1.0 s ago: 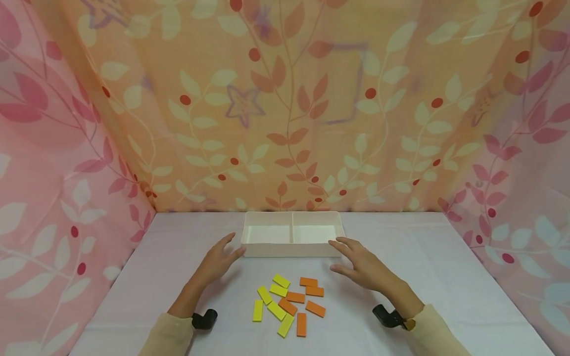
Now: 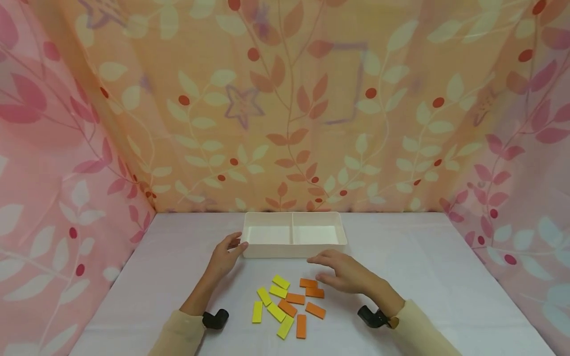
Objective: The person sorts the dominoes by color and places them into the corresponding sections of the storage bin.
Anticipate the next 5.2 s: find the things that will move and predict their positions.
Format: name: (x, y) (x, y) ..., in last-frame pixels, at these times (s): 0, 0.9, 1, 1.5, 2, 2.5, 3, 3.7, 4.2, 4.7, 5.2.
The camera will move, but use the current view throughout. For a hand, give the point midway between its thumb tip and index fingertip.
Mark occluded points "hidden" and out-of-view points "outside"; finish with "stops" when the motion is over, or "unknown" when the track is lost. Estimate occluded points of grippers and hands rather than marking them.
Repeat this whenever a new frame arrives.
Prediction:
orange domino: (308, 283) (308, 283) (308, 283) (309, 283) (310, 283) (311, 283) (312, 278) (314, 270) (312, 257) (306, 243) (296, 232)
right hand: (311, 271) (308, 282) (307, 284) (308, 286) (305, 290) (306, 288) (307, 284) (310, 274) (308, 261) (302, 246) (292, 235)

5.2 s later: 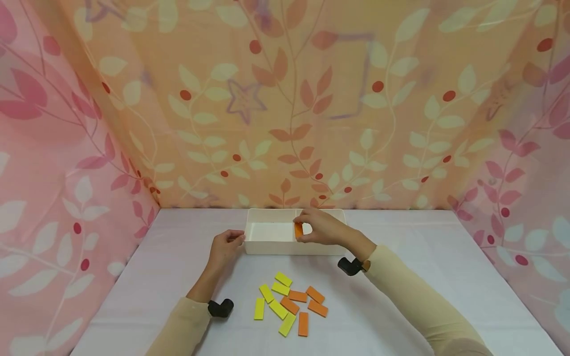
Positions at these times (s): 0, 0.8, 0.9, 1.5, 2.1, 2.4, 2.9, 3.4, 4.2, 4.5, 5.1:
orange domino: (298, 230) (285, 226) (284, 226) (269, 227) (260, 228) (258, 229) (255, 232) (253, 236) stops
right hand: (295, 233) (281, 230) (281, 230) (264, 231) (257, 232) (254, 233) (253, 236) (253, 231) (257, 240) (263, 250) (281, 267)

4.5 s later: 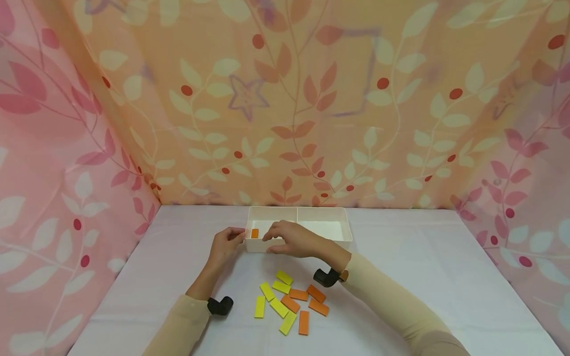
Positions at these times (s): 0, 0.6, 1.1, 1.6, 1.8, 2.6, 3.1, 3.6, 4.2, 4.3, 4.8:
right hand: (265, 249) (282, 266) (297, 278) (307, 286) (310, 291) (314, 300) (313, 302) (312, 303) (316, 300) (317, 298) (316, 292)

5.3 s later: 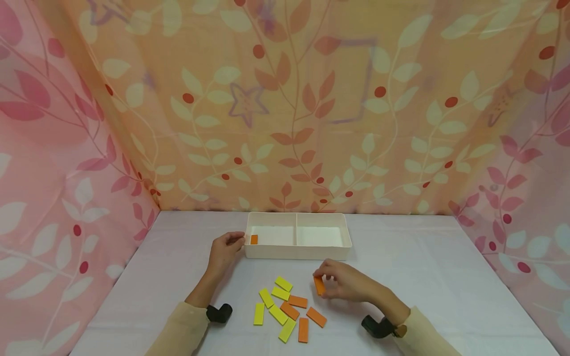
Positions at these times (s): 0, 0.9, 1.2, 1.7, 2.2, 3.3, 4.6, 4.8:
orange domino: (319, 286) (317, 267) (316, 259) (315, 254) (310, 246) (293, 228) (271, 226) (270, 229)
right hand: (315, 290) (315, 271) (312, 263) (312, 257) (307, 249) (291, 232) (267, 230) (266, 233)

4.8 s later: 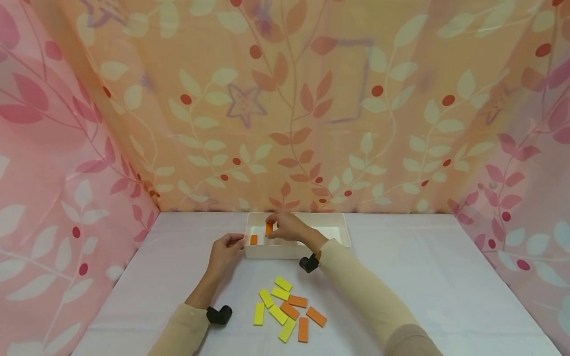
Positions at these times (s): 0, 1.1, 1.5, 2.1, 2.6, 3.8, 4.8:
orange domino: (269, 229) (262, 236) stops
right hand: (264, 233) (257, 239) (257, 240) (254, 235) (257, 242) (296, 283) (312, 324)

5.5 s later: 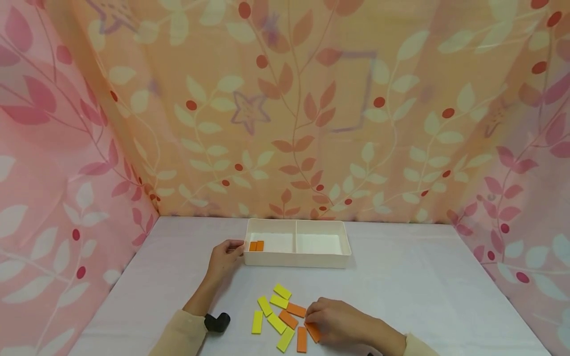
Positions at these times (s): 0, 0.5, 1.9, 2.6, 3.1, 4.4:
orange domino: (313, 331) (312, 334) (314, 326) (314, 316) (316, 303) (319, 271)
right hand: (310, 334) (308, 336) (311, 332) (310, 322) (313, 308) (315, 276)

